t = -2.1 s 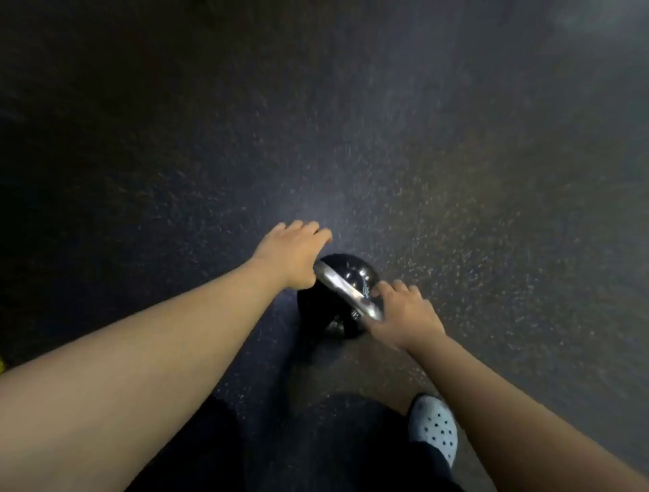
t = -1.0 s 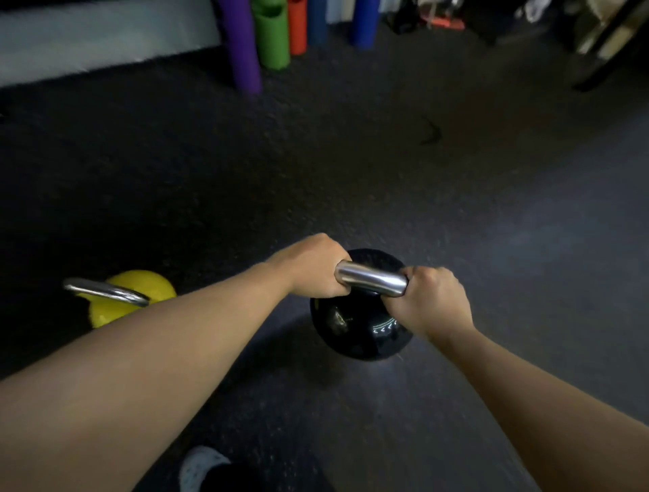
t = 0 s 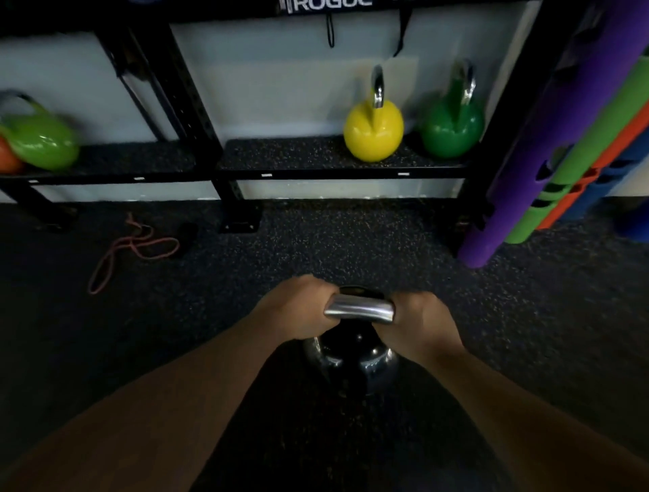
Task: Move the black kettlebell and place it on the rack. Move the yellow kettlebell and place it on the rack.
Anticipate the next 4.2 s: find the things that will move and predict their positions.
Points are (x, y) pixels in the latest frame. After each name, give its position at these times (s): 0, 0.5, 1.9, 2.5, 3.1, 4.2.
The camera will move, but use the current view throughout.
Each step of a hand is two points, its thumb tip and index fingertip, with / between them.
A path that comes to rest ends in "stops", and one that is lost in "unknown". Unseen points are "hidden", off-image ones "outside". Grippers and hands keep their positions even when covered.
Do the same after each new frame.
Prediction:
black kettlebell: (352, 342) (289, 191) (268, 134) stops
left hand: (334, 308)/(329, 307) (275, 171)/(264, 166) (249, 101)/(247, 99) (257, 106)/(250, 77) (290, 208)/(295, 192) outside
right hand: (377, 307)/(381, 309) (302, 167)/(304, 165) (269, 97)/(272, 95) (277, 91)/(283, 76) (310, 197)/(316, 182) outside

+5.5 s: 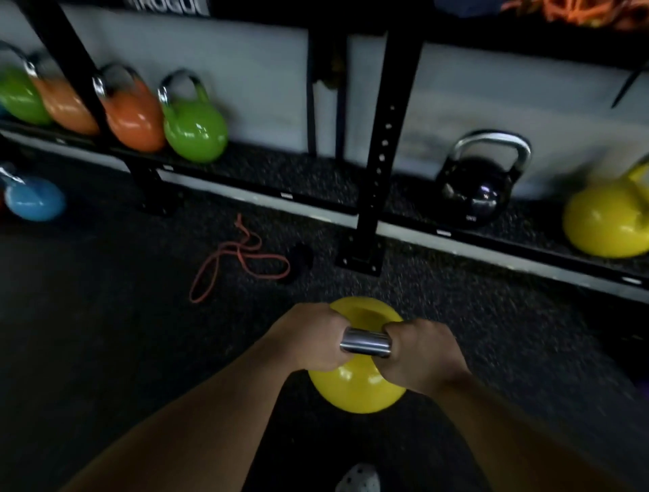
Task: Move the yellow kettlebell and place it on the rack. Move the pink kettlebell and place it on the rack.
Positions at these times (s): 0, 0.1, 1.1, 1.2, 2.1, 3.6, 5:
yellow kettlebell: (358, 355) (345, 329) (308, 161) (310, 162) (319, 161) hidden hidden
left hand: (347, 350)/(335, 347) (330, 311)/(319, 309) (295, 132)/(295, 131) (299, 132)/(300, 130) (312, 121)/(312, 109) outside outside
right hand: (383, 357)/(397, 354) (367, 323)/(379, 317) (318, 135)/(321, 134) (319, 133)/(320, 133) (329, 125)/(331, 116) outside outside

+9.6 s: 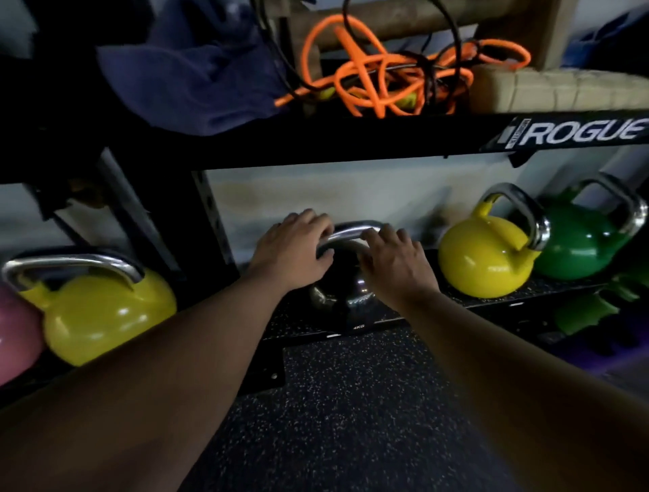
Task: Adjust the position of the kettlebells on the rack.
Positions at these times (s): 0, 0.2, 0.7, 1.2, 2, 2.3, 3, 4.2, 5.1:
black kettlebell: (345, 284) (344, 289) (338, 281) (347, 283) (337, 284) (337, 284) (330, 272) stops
left hand: (333, 253)/(329, 234) (347, 236)/(332, 225) (336, 218)/(336, 199) (338, 214)/(319, 211) (337, 206)/(332, 196) (338, 206)/(333, 198) (280, 274)/(278, 272) (36, 261)/(19, 252) (55, 236)/(70, 226)
right hand: (362, 251)/(367, 236) (355, 233)/(368, 222) (349, 221)/(367, 232) (369, 215)/(355, 218) (366, 222)/(357, 215) (366, 221)/(356, 215) (337, 260)/(341, 246) (57, 259)/(95, 257) (62, 266)/(72, 257)

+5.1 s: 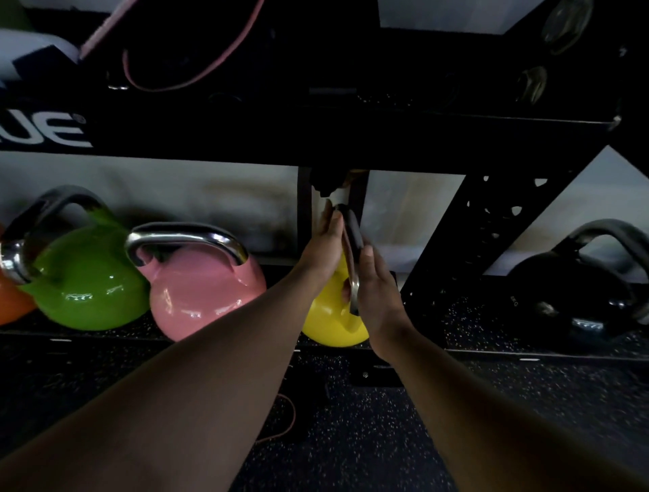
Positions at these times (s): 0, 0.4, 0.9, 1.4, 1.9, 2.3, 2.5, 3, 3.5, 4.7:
pink kettlebell: (205, 289) (205, 289) (205, 289) (205, 289) (205, 289) (226, 296) (228, 297) (228, 293) stops
left hand: (338, 213)/(332, 203) (337, 207)/(336, 206) (338, 205)/(338, 201) (283, 232)/(282, 234) (162, 221)/(130, 218) (171, 223)/(157, 217) (184, 224)/(187, 205) (180, 210)/(179, 200) (178, 203)/(189, 193) (182, 201)/(195, 193)
right hand: (367, 249)/(355, 238) (369, 251)/(362, 238) (365, 251)/(361, 237) (358, 251)/(362, 237) (200, 238)/(224, 217) (179, 232)/(213, 232) (178, 238)/(208, 250) (198, 231)/(196, 234) (191, 234)/(201, 226) (185, 237)/(197, 225)

